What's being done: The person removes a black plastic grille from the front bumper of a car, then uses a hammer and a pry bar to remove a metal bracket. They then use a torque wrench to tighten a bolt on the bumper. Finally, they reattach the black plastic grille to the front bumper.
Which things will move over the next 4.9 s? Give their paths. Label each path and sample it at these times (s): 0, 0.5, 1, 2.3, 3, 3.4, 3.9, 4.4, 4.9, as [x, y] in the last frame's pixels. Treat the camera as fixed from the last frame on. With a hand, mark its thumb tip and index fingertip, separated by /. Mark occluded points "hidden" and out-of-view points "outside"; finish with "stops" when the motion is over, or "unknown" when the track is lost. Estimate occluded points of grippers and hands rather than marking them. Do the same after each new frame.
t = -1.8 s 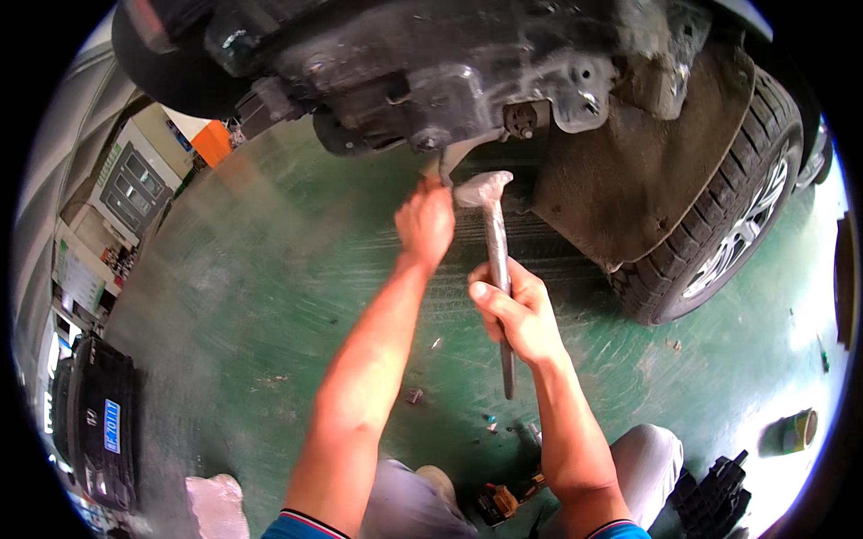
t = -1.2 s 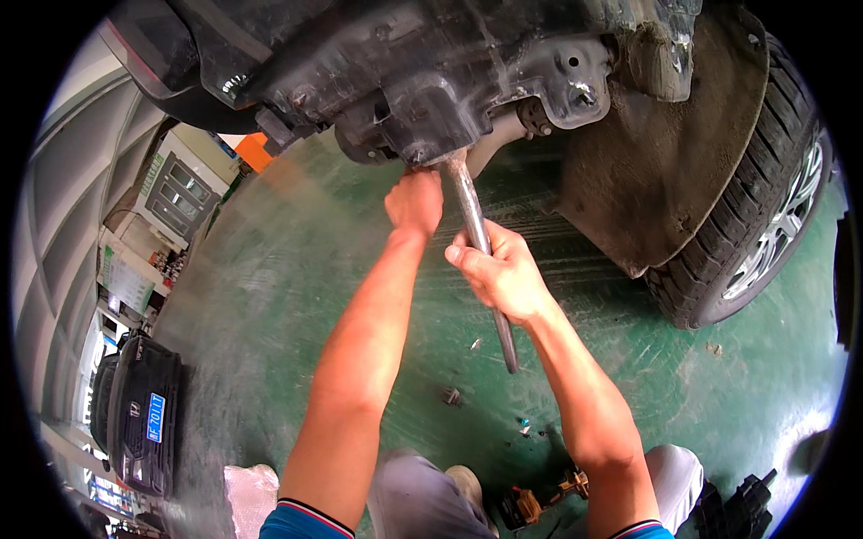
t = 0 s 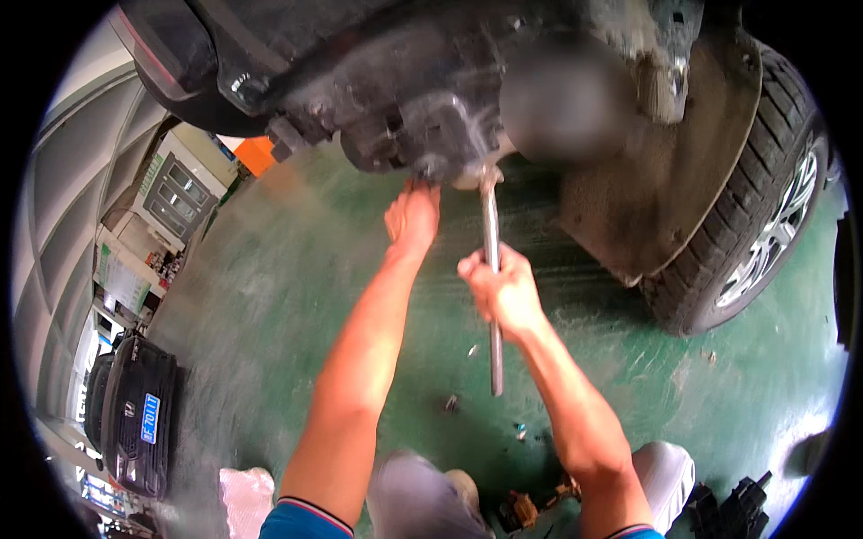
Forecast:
metal hammer: [492, 256] [470, 260] [475, 260] [515, 262] [503, 278] [502, 266] [580, 300] [546, 252] [573, 304]
gray cable with black connector: hidden hidden hidden [466, 184] [458, 193] [471, 210] [499, 244] stops
left hand: [437, 190]/[424, 194] [442, 198]/[431, 197] [434, 199]/[422, 201] [461, 195]/[450, 195] [448, 194]/[437, 195] [465, 199]/[458, 202] [477, 185]/[478, 153] [422, 161]/[429, 148] [427, 158]/[434, 145]
right hand: [463, 265]/[476, 273] [443, 277]/[455, 282] [446, 267]/[458, 275] [498, 260]/[494, 261] [480, 292]/[483, 297] [477, 285]/[487, 288] [566, 311]/[572, 309] [541, 261]/[554, 256] [531, 266]/[541, 273]

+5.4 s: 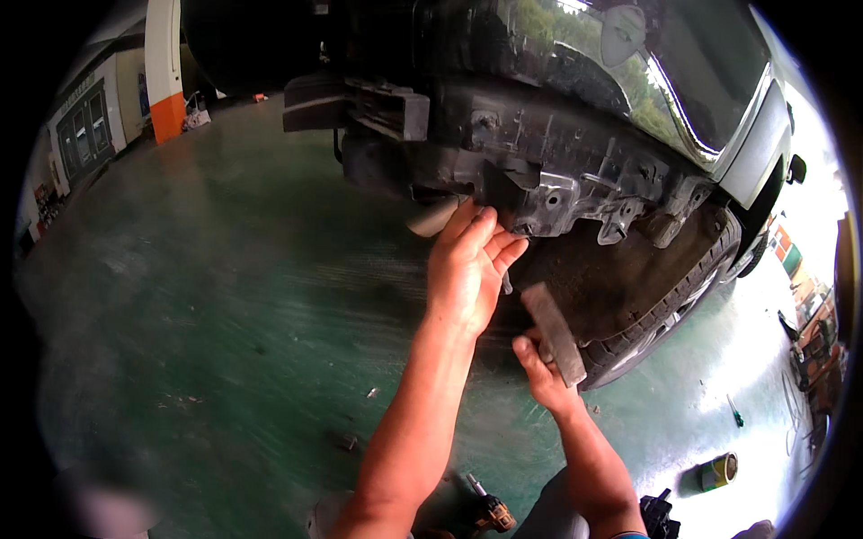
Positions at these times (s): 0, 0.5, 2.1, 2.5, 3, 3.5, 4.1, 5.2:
metal hammer: [552, 344] [563, 440] [542, 460] stops
left hand: [487, 211]/[494, 203] [493, 212]/[515, 208] [449, 196]/[463, 180] [455, 217]/[496, 194] [472, 208]/[510, 197] [461, 201]/[503, 193] stops
right hand: [515, 342]/[525, 343] [554, 454]/[560, 447] [588, 466]/[591, 457] [792, 402]/[791, 405] [670, 304]/[679, 267] [589, 418]/[608, 343] outside [476, 474]/[468, 462]

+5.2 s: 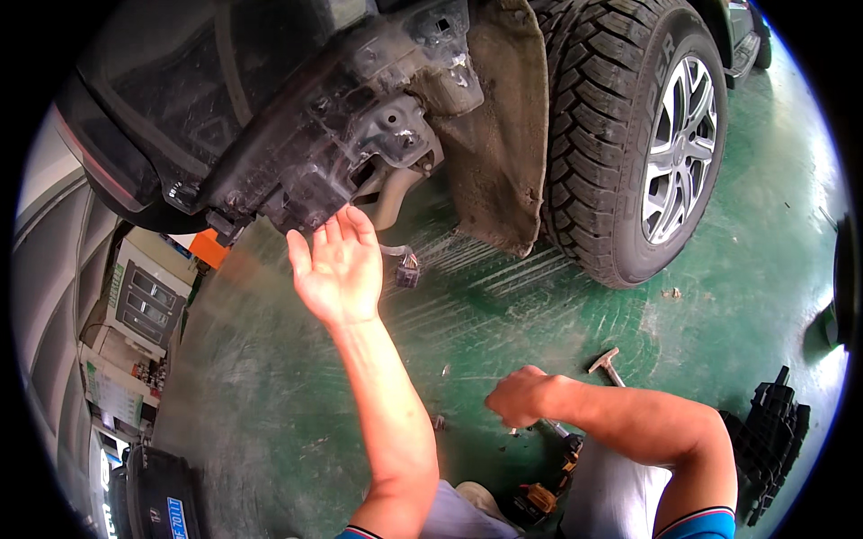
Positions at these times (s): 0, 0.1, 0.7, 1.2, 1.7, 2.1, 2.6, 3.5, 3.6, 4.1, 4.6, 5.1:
left hand: [286, 232]/[310, 203] [289, 232]/[312, 203] [293, 232]/[318, 201] [301, 228]/[316, 201] [320, 233]/[323, 203] [325, 238]/[327, 206] [328, 221]/[336, 209] [306, 224]/[317, 190] [306, 225]/[314, 197] [310, 226]/[312, 205] [306, 223]/[326, 185] [313, 221]/[330, 188]
right hand: [511, 422]/[506, 411] [512, 422]/[510, 409] [526, 414]/[522, 400] [534, 410]/[531, 393] [524, 423]/[528, 407] [538, 409]/[550, 387] [560, 393]/[566, 371] [707, 415]/[708, 418] [708, 416]/[708, 421] [701, 402]/[701, 402] [695, 402]/[699, 401] [690, 402]/[692, 399]

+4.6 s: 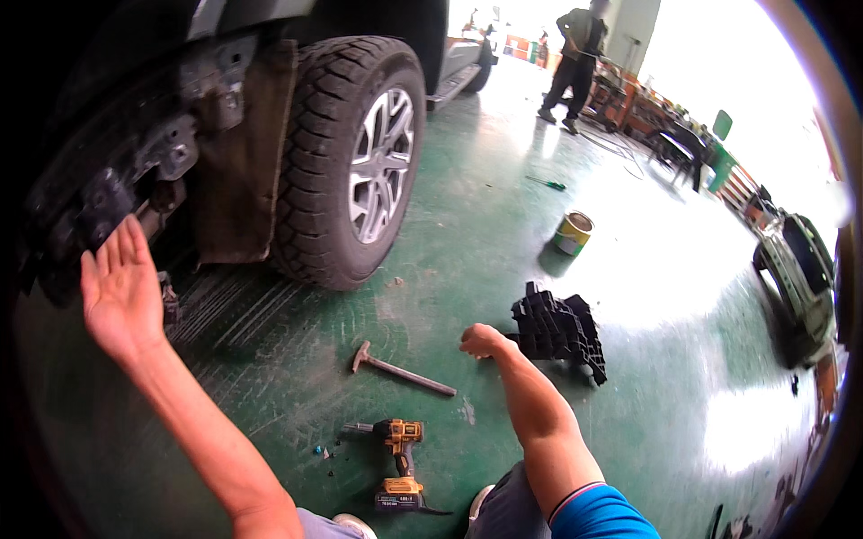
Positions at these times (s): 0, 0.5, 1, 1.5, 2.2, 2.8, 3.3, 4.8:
chrome slide hammer with hook: hidden [654, 65] [654, 65] [654, 65] [654, 65] [716, 125] [337, 439] [184, 354]
left hand: [98, 241]/[113, 205] [101, 244]/[114, 213] [106, 270]/[114, 252] [177, 383]/[194, 386] [556, 443]/[538, 440] [735, 170]/[638, 214] [301, 229]/[323, 265] [262, 130]/[259, 145]
right hand: [479, 351]/[482, 350] [474, 351]/[475, 350] [453, 325]/[455, 313] [675, 277]/[679, 271] [750, 159]/[748, 128] [763, 230]/[773, 227] outside [196, 512]/[197, 528]

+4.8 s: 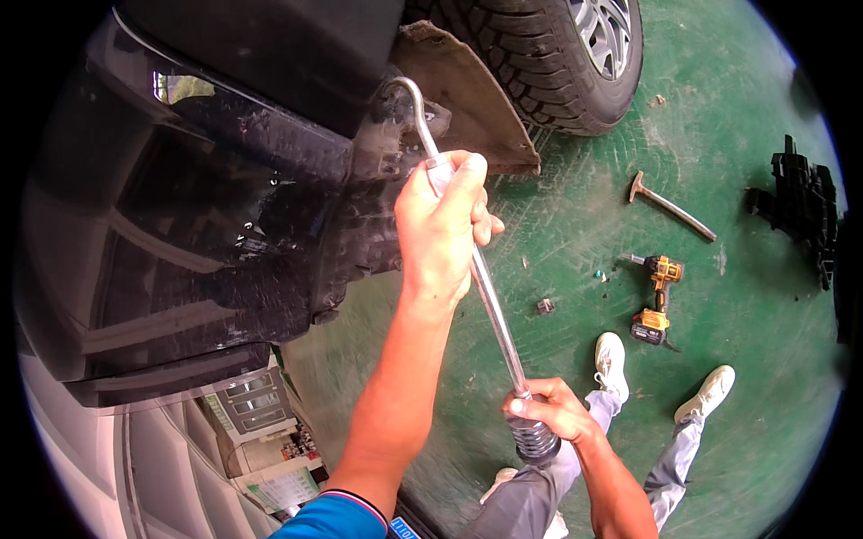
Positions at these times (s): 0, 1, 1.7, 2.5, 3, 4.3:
chrome slide hammer with hook: [485, 290] [458, 263] [561, 228] [563, 221] [579, 198] [579, 206]
left hand: [473, 160]/[478, 163] [452, 174]/[454, 195] [469, 139]/[515, 159] [422, 105]/[474, 127] [418, 93]/[462, 104] [421, 92]/[465, 104]
right hand: [512, 407]/[508, 410] [459, 346]/[464, 345] [611, 338]/[628, 336] [668, 303]/[680, 290] [719, 289]/[722, 270] [717, 281]/[716, 272]

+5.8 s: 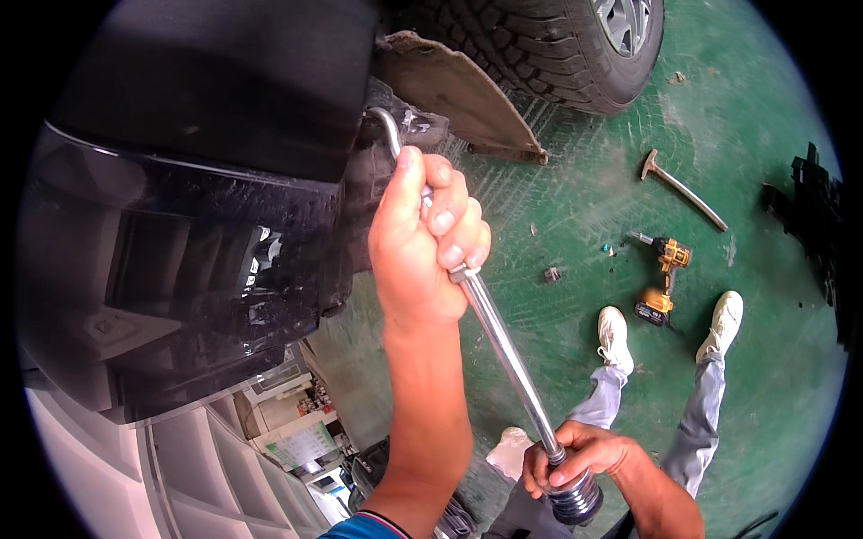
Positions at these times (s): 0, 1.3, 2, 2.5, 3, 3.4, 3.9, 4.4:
chrome slide hammer with hook: [488, 318] [547, 308] [558, 244] [642, 173] [676, 137] [673, 170] [677, 176] [626, 207]
left hand: [398, 157]/[438, 176] [411, 137]/[452, 152] [420, 102]/[461, 111] [423, 76]/[460, 63] [387, 59]/[396, 58] [399, 54]/[406, 74] [399, 56]/[413, 70] [430, 85]/[461, 85]
right hand: [555, 485]/[544, 485] [628, 476]/[626, 456] [653, 371]/[667, 352] [795, 309]/[802, 286] unknown

